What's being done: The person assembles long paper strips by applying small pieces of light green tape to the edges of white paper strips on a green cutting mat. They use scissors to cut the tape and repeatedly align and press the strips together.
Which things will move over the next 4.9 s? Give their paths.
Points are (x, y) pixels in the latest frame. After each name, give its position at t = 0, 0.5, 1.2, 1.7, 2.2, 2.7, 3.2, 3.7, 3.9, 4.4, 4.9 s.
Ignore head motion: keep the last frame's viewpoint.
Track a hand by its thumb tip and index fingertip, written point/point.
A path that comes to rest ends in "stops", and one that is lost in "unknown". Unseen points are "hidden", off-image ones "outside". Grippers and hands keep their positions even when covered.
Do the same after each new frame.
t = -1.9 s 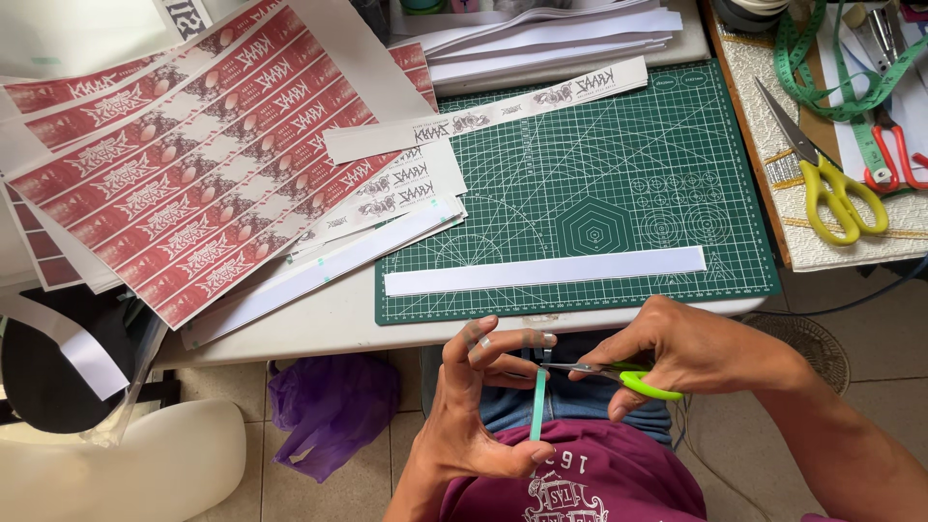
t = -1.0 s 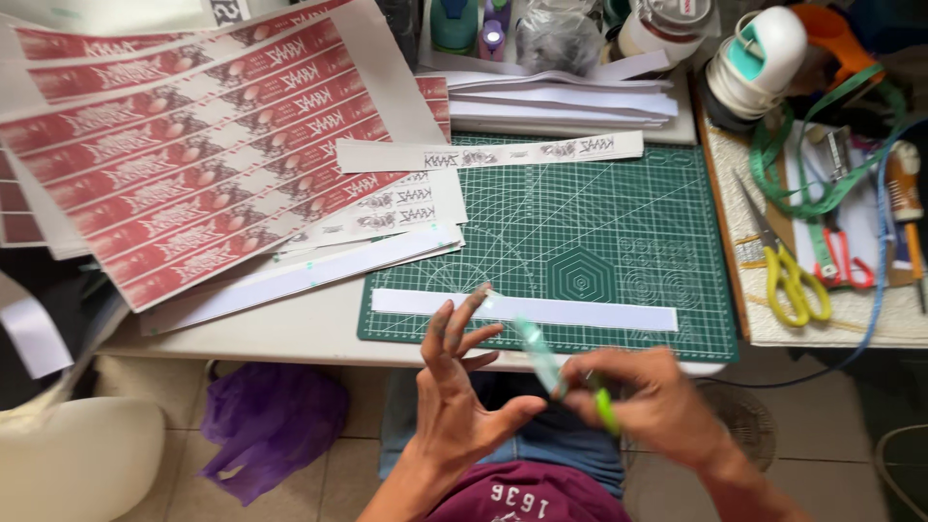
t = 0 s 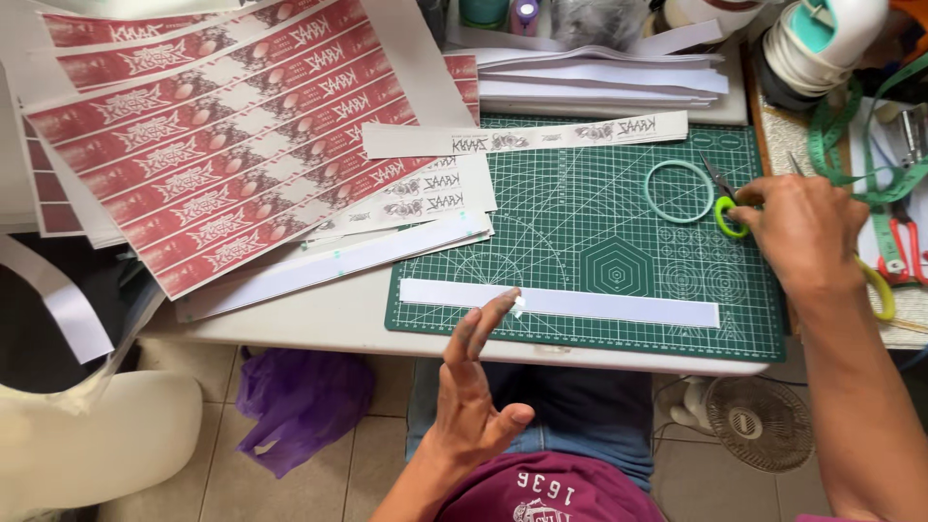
small piece of light green tape: hidden hidden (618, 294) (566, 270) hidden hidden hidden hidden hidden hidden hidden
left hand: (533, 413)/(472, 306) (592, 425)/(553, 340) (589, 411)/(567, 334) (601, 400)/(596, 328) (604, 401)/(596, 324) (605, 404)/(596, 322) (606, 407)/(595, 321) (607, 400)/(585, 314) (608, 398)/(583, 314) (609, 400)/(574, 328) (609, 399)/(574, 327)
right hand: (728, 212)/(746, 193) (596, 312)/(599, 295) (633, 293)/(632, 259) (574, 260)/(563, 251) (556, 261)/(546, 253) (548, 258)/(539, 252) (549, 261)/(541, 257) (560, 263)/(557, 249) (572, 280)/(572, 257) (568, 287)/(565, 248) (563, 286)/(560, 245)

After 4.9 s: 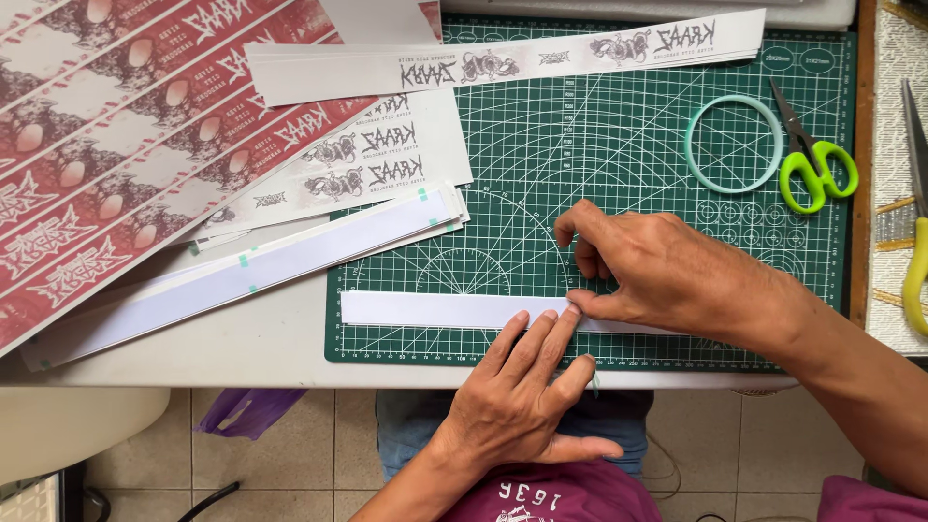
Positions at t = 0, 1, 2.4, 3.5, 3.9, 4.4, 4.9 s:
left hand: (621, 455)/(579, 358) (623, 453)/(576, 348) outside/(612, 405) (792, 472)/(768, 367) (796, 473)/(768, 361) stops
right hand: (567, 303)/(563, 241) (620, 355)/(605, 322) (635, 389)/(662, 368) (766, 288)/(763, 266) (751, 290)/(747, 270) (740, 290)/(740, 272) (741, 290)/(744, 273)

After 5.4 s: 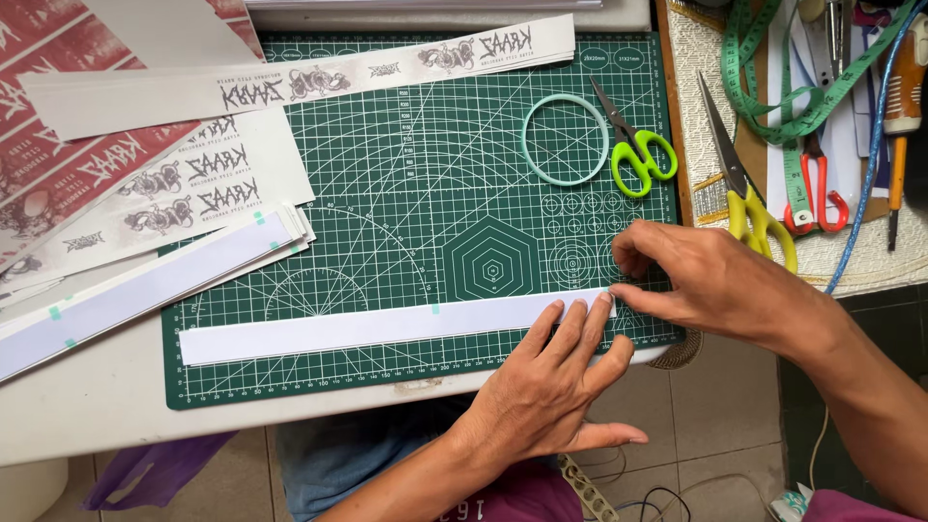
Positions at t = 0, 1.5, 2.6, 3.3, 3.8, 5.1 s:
left hand: (647, 443)/(613, 336) (647, 445)/(611, 336) (648, 454)/(614, 339) outside/(604, 454) outside/(592, 421) (613, 298)/(629, 259)
right hand: (620, 297)/(618, 256) (607, 296)/(616, 252) (640, 285)/(646, 255) (640, 427)/(646, 400) (607, 414)/(629, 389) (655, 343)/(658, 321)

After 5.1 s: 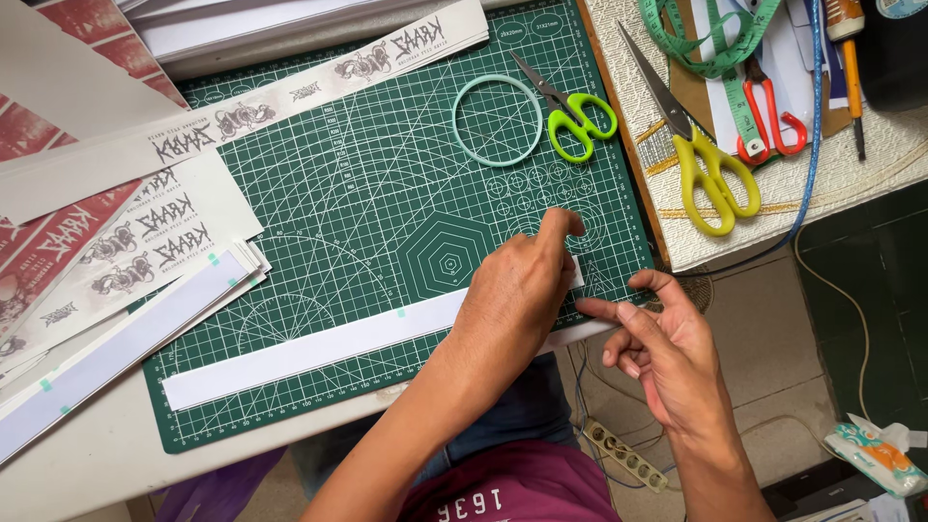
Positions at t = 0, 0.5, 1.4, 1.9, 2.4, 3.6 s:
left hand: (567, 268)/(572, 227) (569, 270)/(567, 242) (564, 271)/(559, 247) (564, 274)/(560, 246) (563, 271)/(562, 247) (454, 483)/(445, 456)
right hand: (627, 304)/(629, 281) (630, 301)/(627, 278) (596, 325)/(581, 290) (596, 322)/(584, 288) (597, 328)/(586, 289) (476, 436)/(464, 374)

